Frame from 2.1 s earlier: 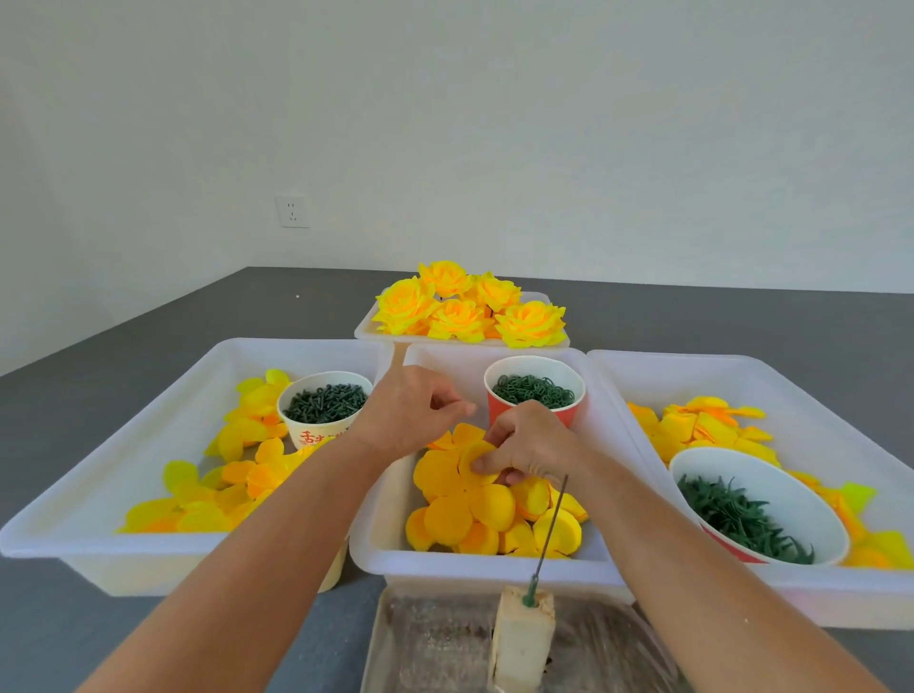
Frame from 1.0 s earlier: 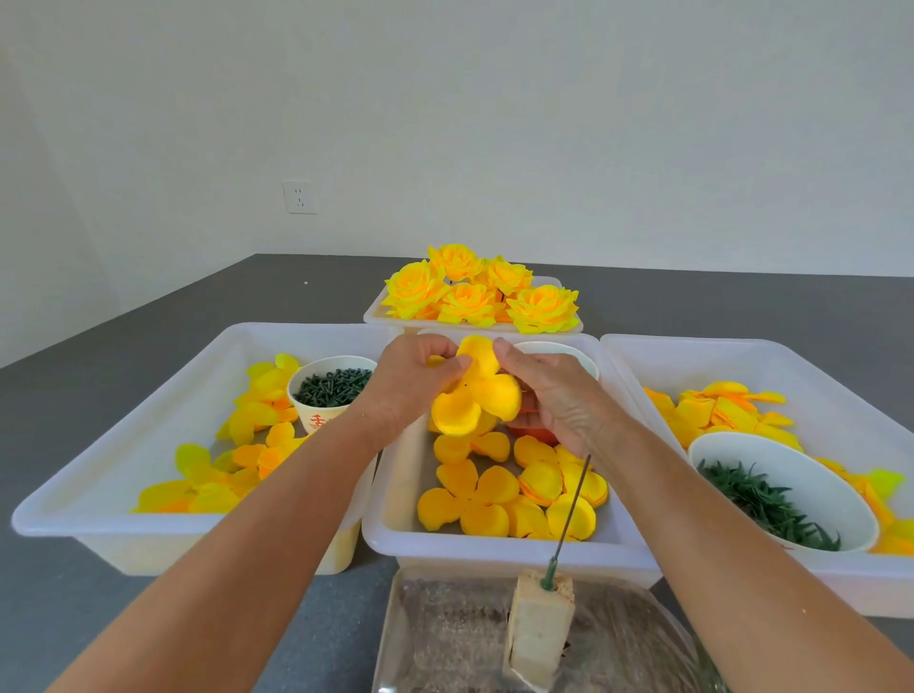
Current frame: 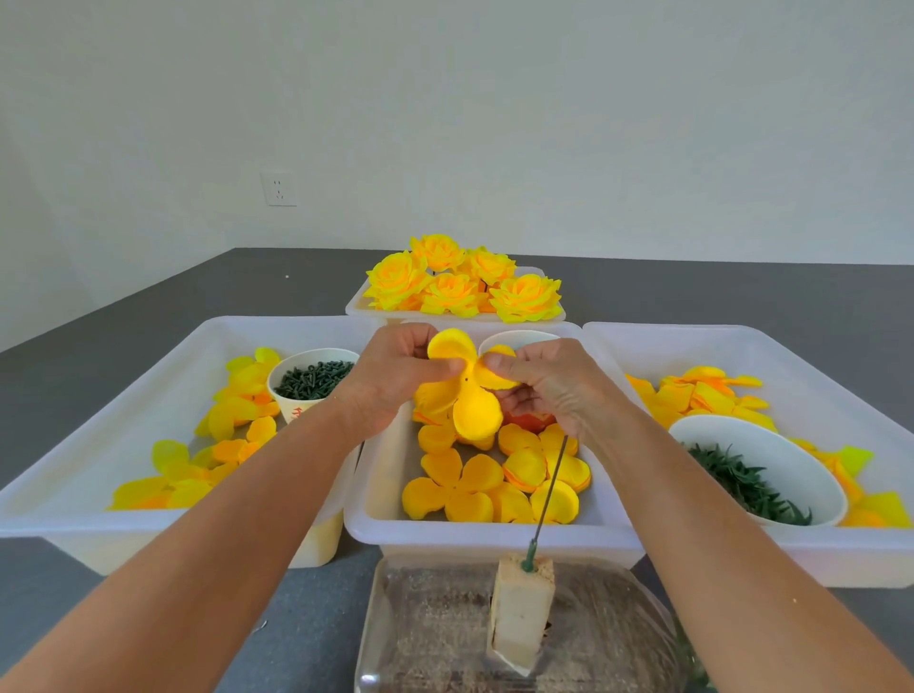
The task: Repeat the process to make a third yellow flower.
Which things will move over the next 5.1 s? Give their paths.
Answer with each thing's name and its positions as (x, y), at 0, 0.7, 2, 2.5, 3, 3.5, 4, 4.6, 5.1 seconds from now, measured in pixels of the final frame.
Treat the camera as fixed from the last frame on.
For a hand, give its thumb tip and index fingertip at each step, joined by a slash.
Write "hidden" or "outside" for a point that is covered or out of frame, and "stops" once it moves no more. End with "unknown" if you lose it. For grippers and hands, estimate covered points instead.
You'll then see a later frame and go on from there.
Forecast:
yellow rounded fabric petal piece: (470, 380) (469, 371) (532, 423) (504, 392) (482, 382) (476, 378) (504, 381) (468, 361) (478, 369)
orange-yellow rounded fabric petal piece: hidden hidden (450, 427) (455, 466) stops
left hand: (459, 366)/(458, 358) (459, 355)/(453, 331) (449, 393)/(473, 380) (493, 402)/(482, 403) (452, 368)/(458, 363) (448, 360)/(452, 357) (475, 365)/(456, 345) (439, 356)/(453, 345) (448, 360)/(454, 348)
right hand: (481, 355)/(489, 371) (493, 347)/(507, 355) (504, 387)/(513, 385) (492, 347)/(494, 356) (483, 388)/(480, 379) (493, 386)/(492, 380) (485, 376)/(499, 378) (485, 371)/(484, 365) (481, 355)/(512, 371)

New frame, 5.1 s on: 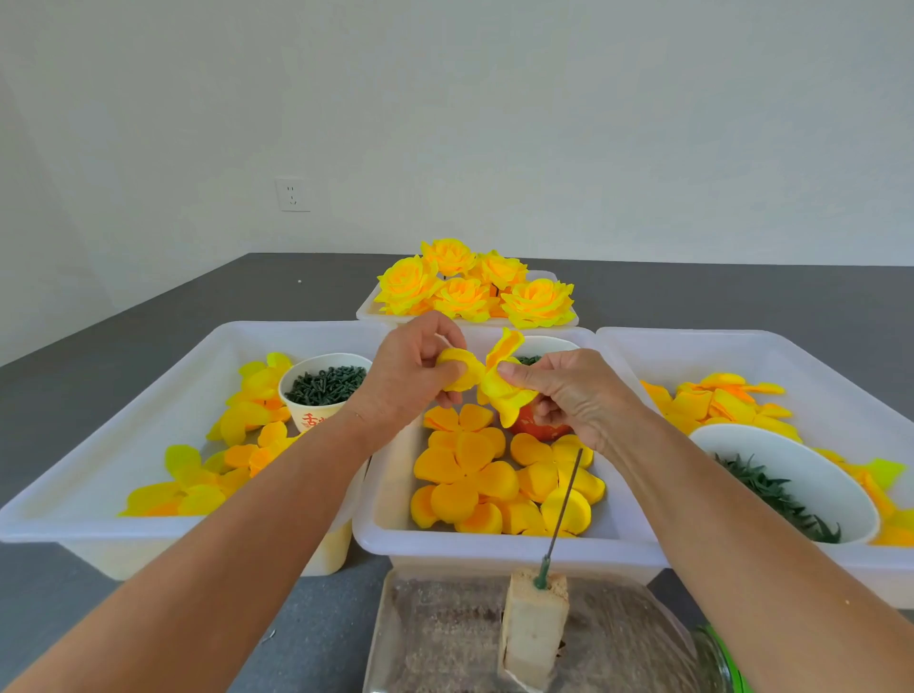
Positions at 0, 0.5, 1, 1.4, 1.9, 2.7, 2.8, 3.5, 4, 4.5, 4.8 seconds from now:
yellow rounded fabric petal piece: (488, 376) (493, 389) (480, 376) (477, 371) (458, 349) (452, 341) (455, 345) (485, 393) (475, 387) (453, 350) (440, 344)
yellow-green rounded fabric petal piece: hidden hidden hidden hidden (515, 349) (506, 424) (500, 451) (520, 501) stops
yellow-green rounded fabric petal piece: hidden hidden hidden hidden hidden hidden hidden hidden hidden (512, 351) (531, 351)
left hand: (458, 367)/(465, 355) (489, 384)/(482, 383) (465, 372)/(459, 368) (452, 367)/(459, 361) (445, 357)/(446, 343) (425, 332)/(424, 342) (433, 336)/(430, 346) (487, 394)/(478, 391) (490, 368)/(481, 382) (444, 340)/(448, 340) (420, 329)/(424, 328)
right hand: (491, 362)/(523, 378) (490, 351)/(492, 371) (491, 386)/(507, 382) (506, 370)/(506, 368) (535, 349)/(532, 358) (500, 389)/(531, 396) (490, 414)/(530, 416) (489, 386)/(493, 402) (481, 396)/(480, 387) (511, 365)/(519, 346) (530, 359)/(539, 341)

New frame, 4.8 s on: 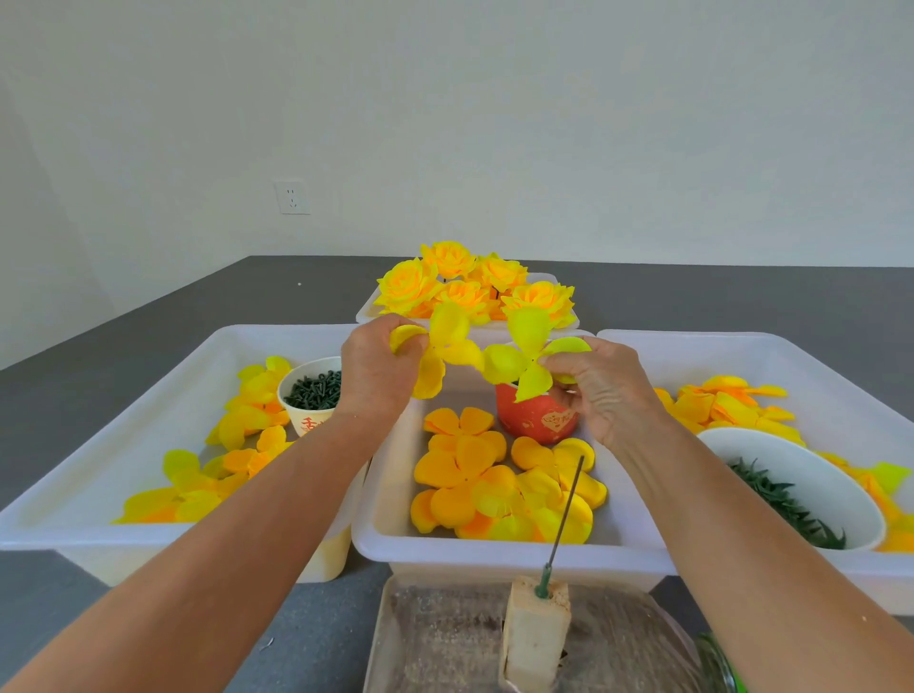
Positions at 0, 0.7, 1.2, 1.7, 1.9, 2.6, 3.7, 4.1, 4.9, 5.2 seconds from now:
yellow rounded fabric petal piece: (440, 347) (476, 417) (484, 422) (491, 441) (491, 441) hidden hidden hidden hidden hidden
yellow-green rounded fabric petal piece: (531, 354) (534, 372) (520, 446) (542, 485) (542, 485) hidden hidden hidden hidden hidden
stack of pointed orange-yellow petals: hidden hidden hidden (758, 397) (757, 398) (754, 400) (637, 367) (641, 347) (624, 369) (629, 375)
left hand: (420, 333)/(424, 331) (451, 400)/(454, 394) (460, 410)/(466, 397) (506, 374)/(518, 364) (579, 350)/(590, 352) (595, 376)/(614, 380) (625, 310)/(629, 348) (609, 350)/(612, 343) (605, 345)/(608, 346) (621, 340)/(611, 350)
right hand: (531, 362)/(539, 345) (521, 360)/(532, 365) (531, 433)/(524, 415) (534, 417)/(551, 414) (676, 355)/(669, 371) (773, 393)/(779, 396) (623, 359)/(645, 366) (654, 337)/(666, 361) (646, 348)/(644, 340) (619, 354)/(620, 348)

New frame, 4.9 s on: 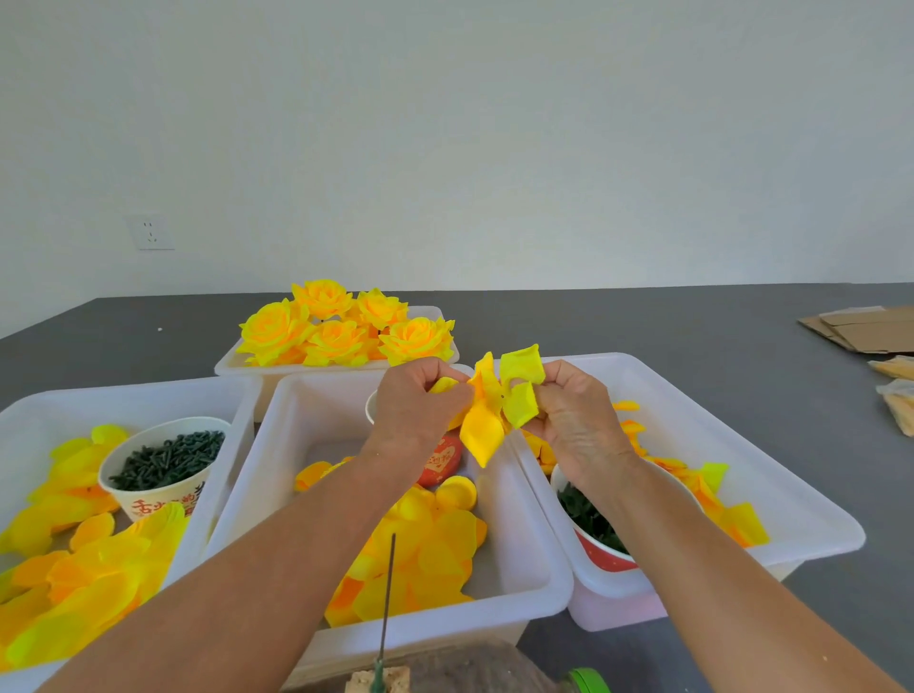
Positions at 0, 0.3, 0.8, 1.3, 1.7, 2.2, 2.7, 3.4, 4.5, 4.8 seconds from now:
stack of pointed orange-yellow petals: (483, 407) (486, 413) (438, 397) (467, 390) (472, 386) (503, 405) (499, 376) (478, 399) (562, 375) (584, 354)
yellow-green pointed fabric petal piece: (520, 383) (522, 396) (530, 391) (550, 399) (536, 432) stops
yellow-green pointed fabric petal piece: hidden hidden hidden hidden hidden hidden hidden hidden (446, 386) (490, 379)
left hand: (469, 382)/(471, 384) (482, 376)/(473, 387) (424, 368)/(426, 375) (457, 374)/(457, 372) (454, 371)/(452, 370) (505, 414)/(519, 401) (485, 396)/(488, 383) (477, 382)/(473, 367) (441, 380)/(432, 370) (475, 365)/(471, 362)
right hand: (507, 381)/(505, 374) (480, 392)/(484, 384) (520, 384)/(534, 370) (566, 391)/(570, 369) (516, 368)/(526, 382) (498, 366)/(497, 405) (512, 391)/(505, 376) (496, 389)/(486, 390) (580, 372)/(586, 386) (595, 359)/(593, 363)

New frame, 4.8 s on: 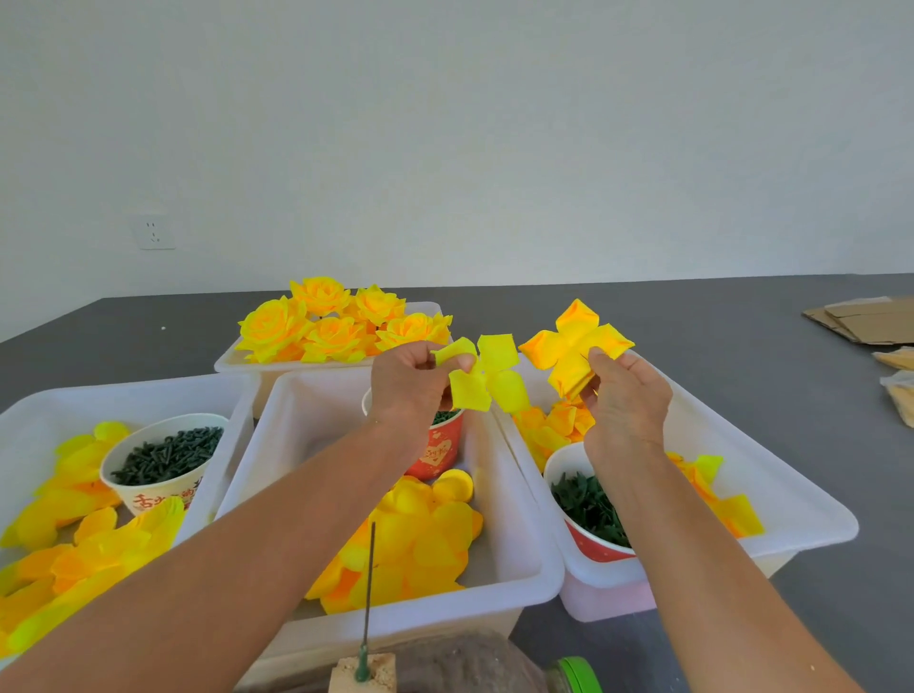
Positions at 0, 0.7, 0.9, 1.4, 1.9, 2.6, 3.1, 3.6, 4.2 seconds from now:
stack of pointed orange-yellow petals: (576, 347) (591, 353) (566, 359) (516, 399) (509, 395) (499, 398) (506, 382) (516, 380) (622, 370)
yellow-green pointed fabric petal piece: (483, 373) (548, 430) (548, 430) hidden hidden hidden hidden hidden hidden
left hand: (469, 359)/(465, 356) (529, 393)/(530, 376) (538, 357)/(522, 337) (512, 380)/(509, 381) (495, 367)/(500, 371) (477, 362)/(479, 370) (451, 366)/(451, 345) (480, 372)/(472, 365) (470, 377)/(470, 350)
right hand: (588, 352)/(586, 357) (606, 332)/(614, 349) (565, 337)/(579, 351) (497, 382)/(529, 388) (494, 380)/(524, 388) (497, 376)/(518, 382) (517, 362)/(533, 371) (526, 357)/(538, 368) (641, 357)/(645, 362)

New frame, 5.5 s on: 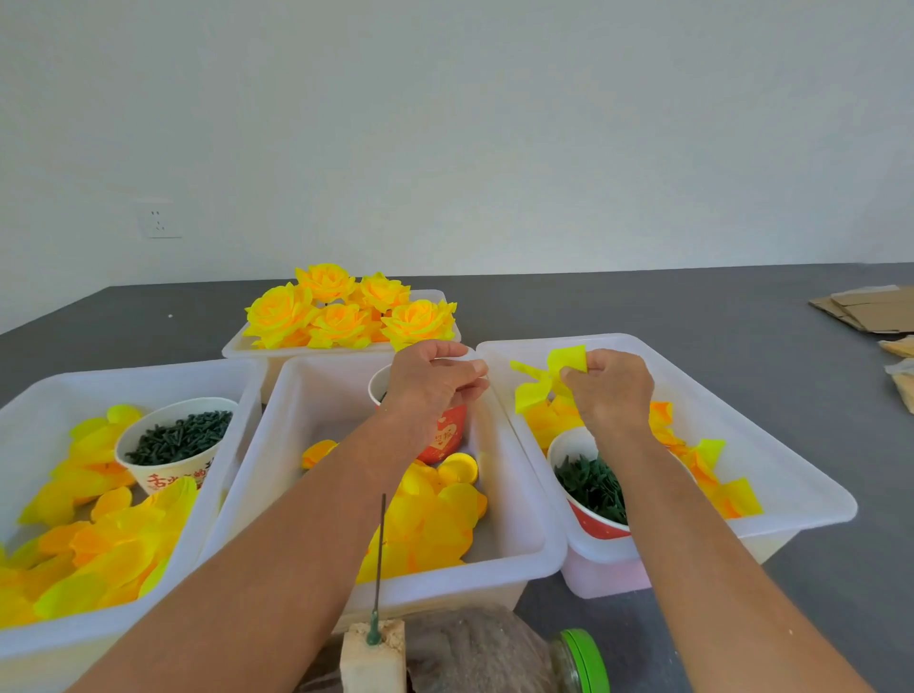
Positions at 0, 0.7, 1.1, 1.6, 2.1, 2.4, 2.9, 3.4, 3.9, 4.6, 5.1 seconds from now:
yellow-green pointed fabric petal piece: (551, 379) (562, 405) (568, 420) (568, 420) (568, 420) (568, 420) (568, 420) hidden hidden hidden hidden
small green plastic tube: hidden hidden hidden hidden hidden hidden (214, 395) (239, 374) (349, 381) (362, 424) (399, 454)
left hand: (482, 366)/(468, 351) (345, 352)/(344, 356) (186, 381)/(208, 392) (190, 440)/(191, 424) (195, 423)/(178, 420) (202, 403)/(184, 422) (202, 385)/(195, 382) (220, 404)/(207, 344) (338, 435)/(299, 365) (340, 434)/(346, 445) (411, 508)/(396, 510)
right hand: (571, 369)/(572, 386) (528, 368)/(527, 375) (378, 363)/(374, 369) (318, 414)/(316, 424) (329, 416)/(328, 426) (335, 413)/(333, 423) (363, 373)/(359, 382) (261, 403)/(264, 350) (348, 383)/(335, 385) (377, 408)/(357, 419) (403, 444)/(388, 451)

